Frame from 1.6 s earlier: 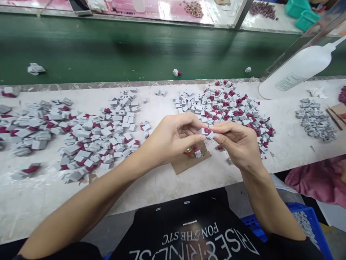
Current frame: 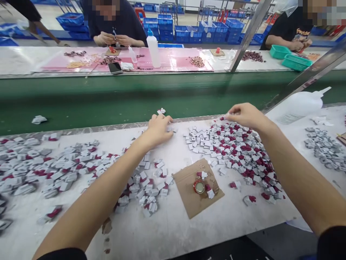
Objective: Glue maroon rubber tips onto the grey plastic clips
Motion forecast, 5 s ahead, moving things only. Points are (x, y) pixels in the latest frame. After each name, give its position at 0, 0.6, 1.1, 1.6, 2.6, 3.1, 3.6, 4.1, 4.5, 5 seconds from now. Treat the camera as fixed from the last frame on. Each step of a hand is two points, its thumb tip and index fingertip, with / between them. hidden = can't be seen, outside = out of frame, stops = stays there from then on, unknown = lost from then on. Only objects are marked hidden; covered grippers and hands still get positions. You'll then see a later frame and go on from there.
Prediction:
grey piece with maroon tip: (226, 117) (250, 175) (234, 188) (221, 197) (212, 196) (230, 192) (227, 193) (218, 177) (185, 112) (170, 113)
small grey plastic clip: hidden (205, 150) (197, 159) (190, 166) (192, 169) (205, 171) (213, 175) (209, 172) hidden hidden
grey piece with maroon tip: hidden hidden hidden hidden (242, 119) (242, 119) (242, 119) (242, 119) (228, 106) (215, 104)
left hand: (170, 132)/(173, 124) (209, 147)/(204, 161) (226, 178)/(223, 177) (199, 168)/(197, 165) (200, 173)/(196, 166) (213, 177)/(207, 167) (220, 182)/(214, 174) (222, 180)/(213, 174) (188, 115)/(183, 116) (188, 113)/(183, 106)
right hand: (224, 118)/(228, 119) (239, 163)/(235, 156) (228, 183)/(227, 175) (220, 190)/(218, 190) (213, 192)/(210, 195) (229, 182)/(228, 178) (230, 182)/(228, 177) (217, 175)/(217, 172) (226, 114)/(224, 110) (214, 106)/(213, 106)

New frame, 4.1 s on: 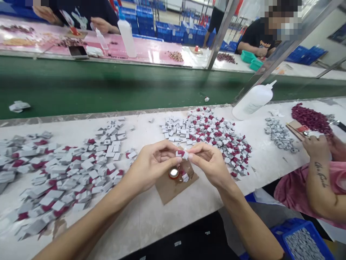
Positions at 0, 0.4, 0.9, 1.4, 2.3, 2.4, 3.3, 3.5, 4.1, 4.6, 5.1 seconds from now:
grey piece with maroon tip: (183, 155) (159, 101) (142, 102) (121, 103) stops
grey piece with maroon tip: (207, 99) (201, 97) (189, 94) (183, 154) (178, 177) (179, 177) (196, 150) (194, 151) (194, 149) (170, 97) (163, 95)
small grey plastic clip: hidden hidden hidden hidden (154, 126) (154, 127) (183, 145) (185, 148) (189, 148) hidden hidden
left hand: (189, 159)/(182, 156) (162, 105)/(157, 106) (162, 103)/(158, 96) (185, 150)/(186, 154) (155, 130)/(155, 125) (155, 131)/(155, 127) (189, 150)/(188, 144) (190, 153)/(188, 147) (196, 153)/(193, 150) (171, 100)/(170, 100) (167, 98)/(168, 93)
right hand: (185, 156)/(188, 155) (200, 105)/(198, 102) (188, 97)/(188, 98) (189, 159)/(187, 152) (183, 175)/(179, 178) (184, 174)/(180, 178) (199, 152)/(200, 149) (198, 153)/(199, 150) (196, 153)/(195, 151) (204, 97)/(206, 95) (189, 89)/(191, 89)

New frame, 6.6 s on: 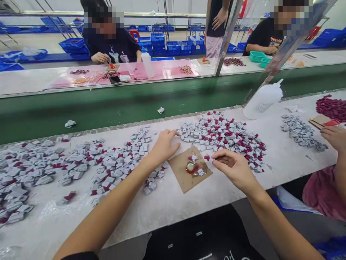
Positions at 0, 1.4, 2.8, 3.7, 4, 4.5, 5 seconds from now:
grey piece with maroon tip: (209, 158) (196, 165) (204, 148) (203, 152) (205, 152) (197, 128) (180, 102)
small grey plastic clip: hidden (184, 137) (193, 146) (199, 153) (201, 152) hidden hidden
left hand: (177, 143)/(179, 137) (182, 141)/(186, 139) (198, 149)/(193, 146) (205, 157)/(201, 153) (206, 157)/(204, 153) (194, 134)/(191, 132) (178, 108)/(175, 107)
right hand: (210, 160)/(211, 160) (199, 166)/(198, 168) (206, 148)/(206, 146) (204, 156)/(205, 151) (207, 156)/(207, 152) (215, 135)/(214, 133) (208, 138)/(207, 136)

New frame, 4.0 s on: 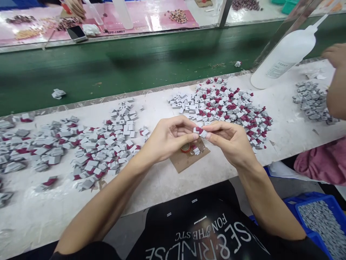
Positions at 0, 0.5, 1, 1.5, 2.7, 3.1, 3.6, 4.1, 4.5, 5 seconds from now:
grey piece with maroon tip: (202, 132) (184, 104) (165, 71) outside stops
grey piece with maroon tip: (238, 64) (238, 64) (238, 64) (214, 61) (185, 93) (181, 109) (166, 109) (181, 143) (176, 149) (179, 147)
small grey plastic clip: hidden hidden hidden hidden (165, 119) hidden hidden hidden (167, 126) (169, 126)
left hand: (203, 137)/(200, 131) (187, 107)/(184, 105) (167, 74)/(163, 71) (159, 95)/(157, 91) (168, 122)/(167, 120) (186, 123)/(185, 120) (200, 122)/(190, 126) (162, 126)/(172, 124) (167, 127)/(169, 128) (171, 130)/(172, 127)
right hand: (203, 135)/(204, 130) (214, 108)/(213, 106) (205, 113)/(204, 111) (213, 68)/(212, 66) (200, 114)/(203, 110) (197, 125)/(200, 115) (193, 127)/(188, 121) (199, 144)/(194, 141) (194, 150)/(188, 149) (192, 149)/(187, 150)

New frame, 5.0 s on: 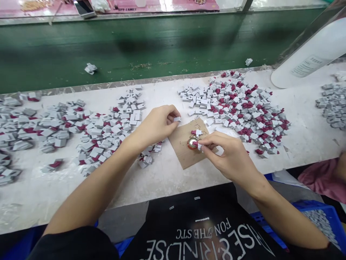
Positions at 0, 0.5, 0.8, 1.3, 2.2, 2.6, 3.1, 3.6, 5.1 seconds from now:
grey piece with maroon tip: (198, 145) (207, 136) (226, 107) (226, 105) (183, 48) (179, 44) (158, 48) stops
small grey plastic clip: (177, 119) (185, 110) (201, 108) (206, 110) hidden hidden hidden hidden hidden
grey piece with maroon tip: (249, 62) (249, 62) (249, 62) (249, 62) (206, 62) (201, 56) (216, 115) (205, 140) (201, 144)
small grey plastic clip: hidden hidden hidden hidden hidden hidden hidden (152, 89) (183, 122)
left hand: (180, 124)/(181, 121) (193, 114)/(187, 111) (209, 111)/(203, 107) (214, 115)/(210, 111) (182, 68)/(180, 67) (179, 69)/(177, 63) (138, 94)/(136, 85) (154, 93)/(154, 92) (188, 128)/(183, 123)
right hand: (201, 146)/(196, 147) (206, 136)/(203, 136) (222, 114)/(223, 107) (220, 115)/(217, 110) (208, 64)/(209, 58) (201, 63)/(199, 58) (216, 122)/(214, 118) (207, 142)/(202, 138) (203, 143)/(200, 139)

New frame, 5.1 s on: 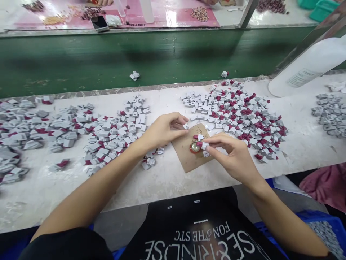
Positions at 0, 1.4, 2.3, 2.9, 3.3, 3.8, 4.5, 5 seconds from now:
grey piece with maroon tip: (203, 145) (214, 124) (174, 70) (144, 57) stops
small grey plastic clip: (186, 126) (202, 126) hidden hidden hidden hidden hidden hidden
grey piece with maroon tip: (224, 74) (224, 74) (191, 72) (208, 110) (207, 122) (206, 144) (200, 148) (202, 148)
left hand: (190, 131)/(185, 127) (212, 135)/(206, 128) (174, 76)/(170, 73) (214, 114)/(206, 111) (212, 126)/(212, 120) (142, 108)/(142, 105) (177, 129)/(181, 127) (177, 123)/(180, 123)
right hand: (204, 146)/(201, 142) (210, 127)/(210, 125) (191, 78)/(187, 74) (206, 119)/(210, 114) (208, 124)/(210, 122) (210, 145)/(206, 143) (202, 148)/(196, 148) (202, 148)/(197, 148)

